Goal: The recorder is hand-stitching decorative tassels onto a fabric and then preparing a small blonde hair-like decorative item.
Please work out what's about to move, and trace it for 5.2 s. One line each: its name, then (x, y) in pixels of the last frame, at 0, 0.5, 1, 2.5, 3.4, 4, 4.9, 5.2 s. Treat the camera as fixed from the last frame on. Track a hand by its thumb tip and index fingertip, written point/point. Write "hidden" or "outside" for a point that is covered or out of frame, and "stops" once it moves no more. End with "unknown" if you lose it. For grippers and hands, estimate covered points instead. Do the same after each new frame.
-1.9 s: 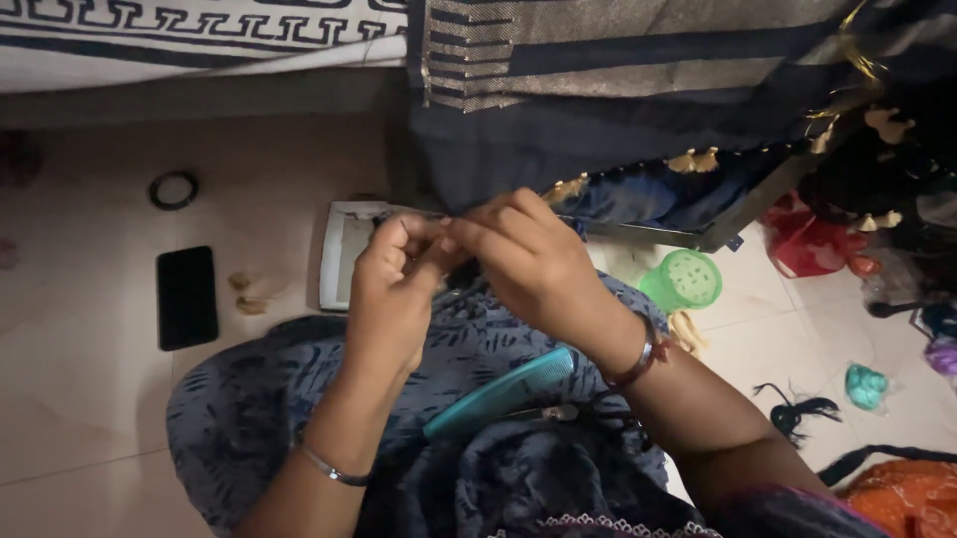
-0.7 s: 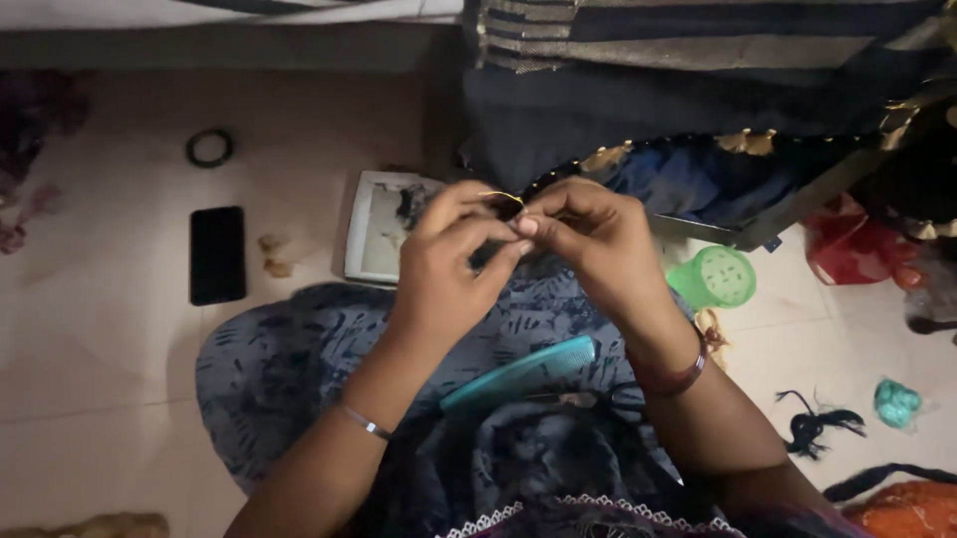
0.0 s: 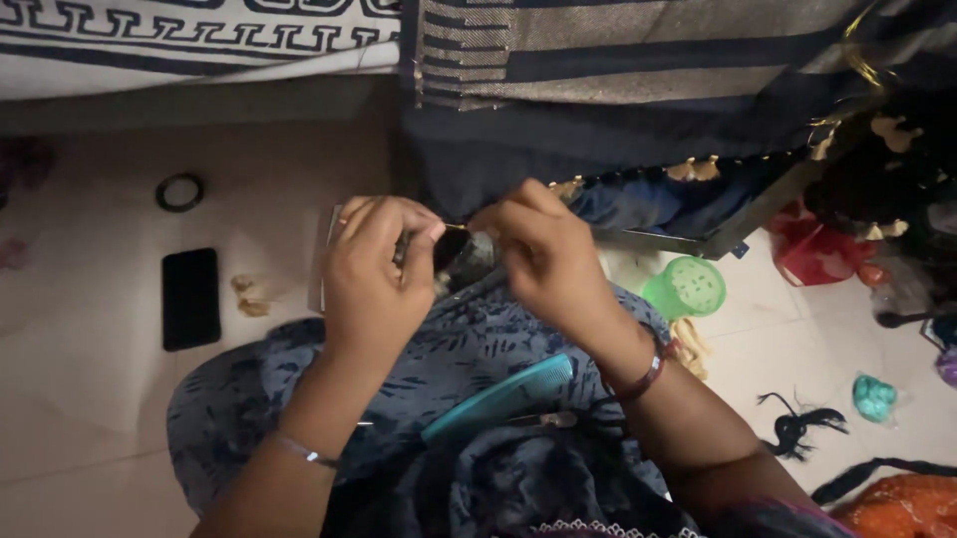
black-handled scissors: (562, 420) (562, 420) (562, 420) (562, 420) (562, 420) (609, 421) (537, 297) (583, 286)
navy and gold tasseled fabric: (628, 93) (619, 88) (617, 87) (608, 80) (620, 93) (627, 84) (597, 102) (607, 89)
short dark thread bundle: (449, 251) (470, 263) hidden hidden (464, 240) hidden hidden (423, 234)
left hand: (430, 225)/(422, 229) (454, 232)/(444, 233) (477, 239)/(470, 234) (484, 234)/(474, 224) (467, 261)/(465, 260) (457, 236)/(445, 234) (416, 231)/(415, 223) (437, 185)/(438, 181)
right hand: (502, 236)/(476, 222) (505, 235)/(496, 221) (502, 230)/(496, 204) (506, 233)/(512, 221) (516, 336)/(510, 325) (683, 469)/(666, 436) (599, 365)/(608, 357) (641, 361)/(651, 345)

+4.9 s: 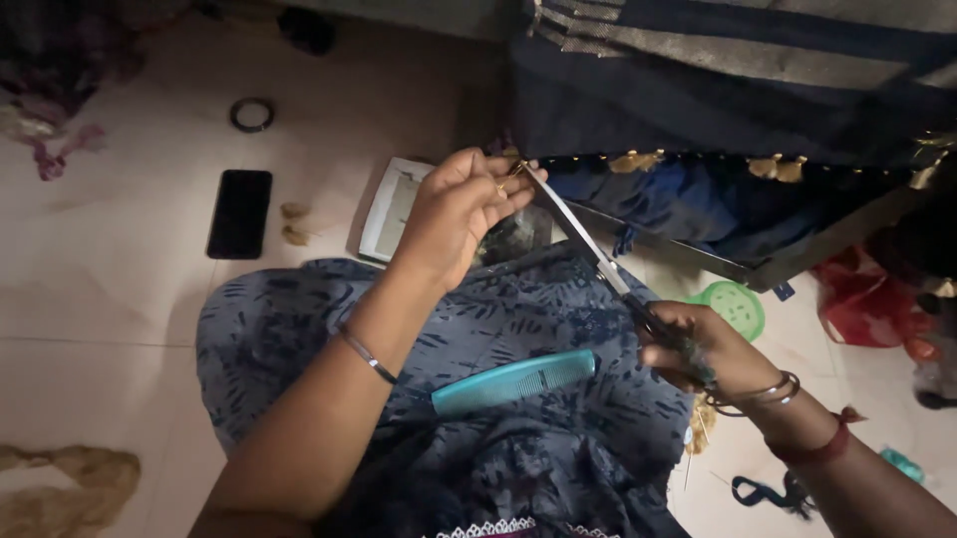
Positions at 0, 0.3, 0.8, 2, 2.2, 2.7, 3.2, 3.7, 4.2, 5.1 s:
black-handled scissors: (610, 273) (653, 274) (649, 282) (642, 283) (663, 289) (709, 276) (674, 242) (643, 218) (640, 224) hidden
navy and gold tasseled fabric: (718, 87) (725, 79) (735, 74) (760, 74) (762, 69) (745, 71) (735, 76) (733, 78) (746, 75) (746, 75)
short dark thread bundle: hidden (501, 192) (523, 202) (526, 218) (527, 220) (525, 204) (522, 221) (523, 224) (524, 216) (589, 293)
left hand: (497, 186)/(499, 178) (529, 145)/(526, 142) (518, 105)/(541, 151) (528, 131)/(546, 151) (549, 158)/(550, 160) (551, 164)/(548, 172) (538, 181)/(549, 187) (535, 186)/(549, 196) (536, 184)/(543, 191) (587, 241)/(605, 261)
right hand: (647, 358)/(653, 353) (685, 365)/(698, 351) (697, 372)/(701, 363) (673, 370)/(686, 362) (685, 376)/(702, 370) (726, 364)/(742, 330) (694, 323)/(720, 278) (663, 302)/(688, 242) (657, 298)/(688, 272) (566, 363)/(566, 332)

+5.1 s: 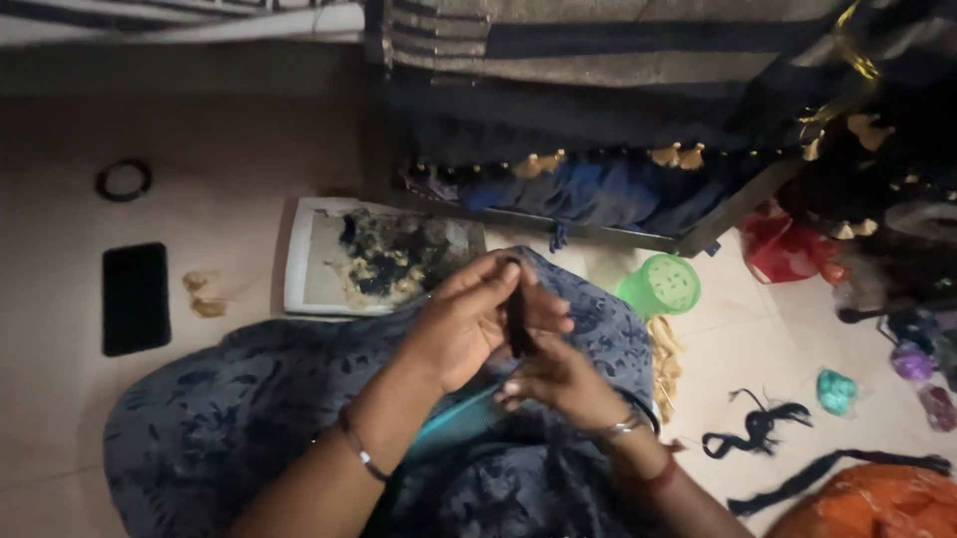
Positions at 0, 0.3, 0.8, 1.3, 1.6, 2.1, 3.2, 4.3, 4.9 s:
navy and gold tasseled fabric: (606, 82) (606, 82) (590, 85) (574, 86) (558, 84) hidden hidden (536, 142) (536, 142)
short dark thread bundle: (516, 314) (425, 277) (521, 274) (519, 267) (540, 279) (501, 291) (534, 333) stops
left hand: (501, 266)/(521, 282) (400, 241)/(420, 245) (408, 172)/(387, 172) (411, 168)/(411, 161) (417, 173)/(407, 182) (382, 218)/(397, 201) (316, 379)/(310, 379) (402, 305)/(390, 274) (308, 229)/(308, 217)
right hand: (517, 382)/(511, 349) (504, 323)/(497, 319) (546, 256)/(549, 252) (552, 261)/(561, 248) (579, 270)/(591, 259) (524, 281)/(530, 269) (487, 355)/(478, 342) (476, 289)/(476, 284) unknown

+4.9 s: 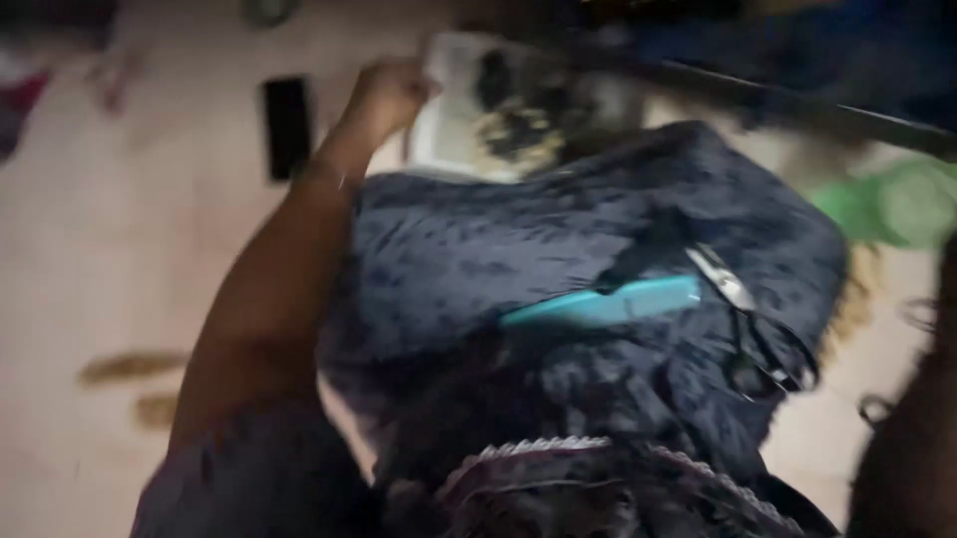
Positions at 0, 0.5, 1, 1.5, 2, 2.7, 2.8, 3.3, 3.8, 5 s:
small golden thread tuft: hidden hidden hidden (351, 140) (584, 279) (647, 242) stops
small golden thread tuft: hidden hidden hidden hidden (575, 295) (622, 294) stops
long thin golden thread bundle: (855, 299) (855, 299) (855, 299) (855, 299) (855, 299) (855, 299) (833, 285) (865, 283) (860, 320) (767, 330)
left hand: (425, 90)/(426, 77) (339, 121)/(337, 118) (310, 184)/(304, 182) (357, 151)/(338, 144) (578, 287)/(579, 272) (588, 256)/(591, 237) (578, 254)/(581, 239) (578, 257)/(581, 245) (657, 299)/(683, 294) (690, 302)/(690, 303)

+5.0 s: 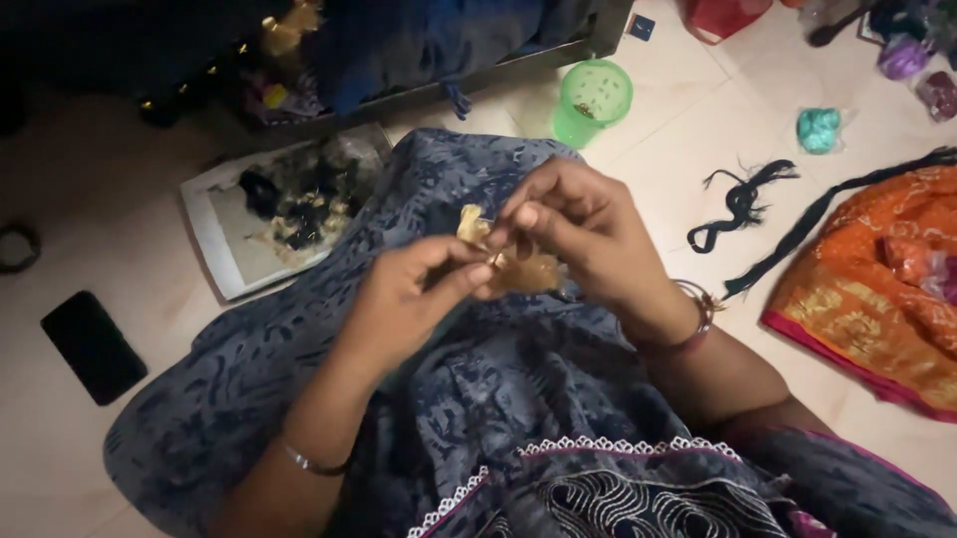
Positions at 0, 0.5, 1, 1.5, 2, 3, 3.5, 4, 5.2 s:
long thin golden thread bundle: (516, 269) (449, 253) (322, 340) (231, 401) (326, 396) (302, 353) (297, 520) (282, 502) (282, 502)
thick golden thread skein: hidden hidden outside outside outside outside outside (64, 381) (365, 364)
left hand: (483, 272)/(488, 270) (400, 164)/(353, 150) unknown
right hand: (521, 211)/(514, 216) (541, 203)/(525, 227) (644, 97)/(641, 100) (435, 171)/(445, 174) (419, 309)/(418, 313) (208, 227)/(214, 273) (81, 352)/(84, 377) (141, 411)/(133, 449) (374, 271)/(395, 279)

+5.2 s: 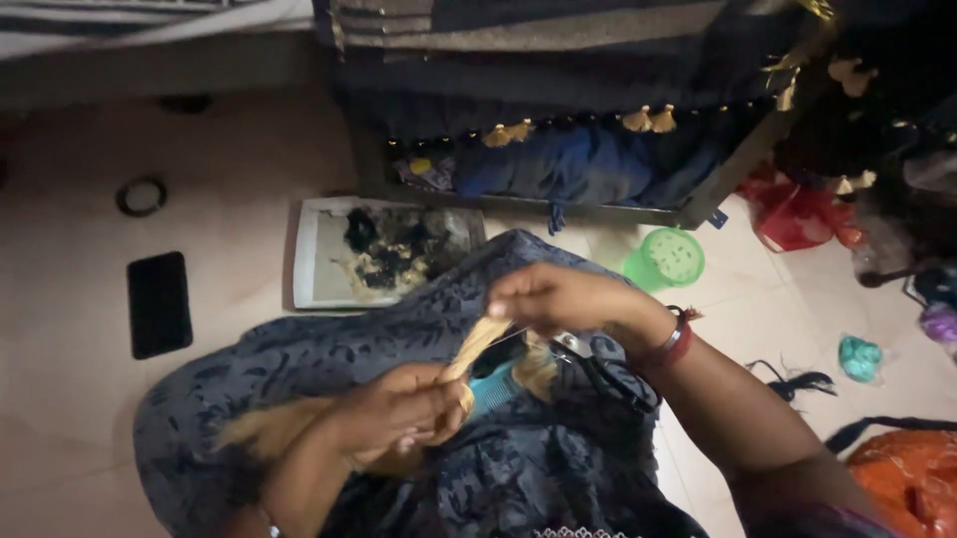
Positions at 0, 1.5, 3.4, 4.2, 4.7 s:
navy and gold tasseled fabric: (568, 63) (568, 63) (599, 67) (583, 76) (602, 102)
thick golden thread skein: (434, 392) (419, 440) (336, 428) stops
left hand: (448, 373)/(451, 403) (468, 344)/(489, 363) unknown
right hand: (501, 307)/(509, 321) (513, 309)/(428, 317) (852, 62)/(869, 42) (937, 46)/(926, 44) (640, 255)/(639, 256)

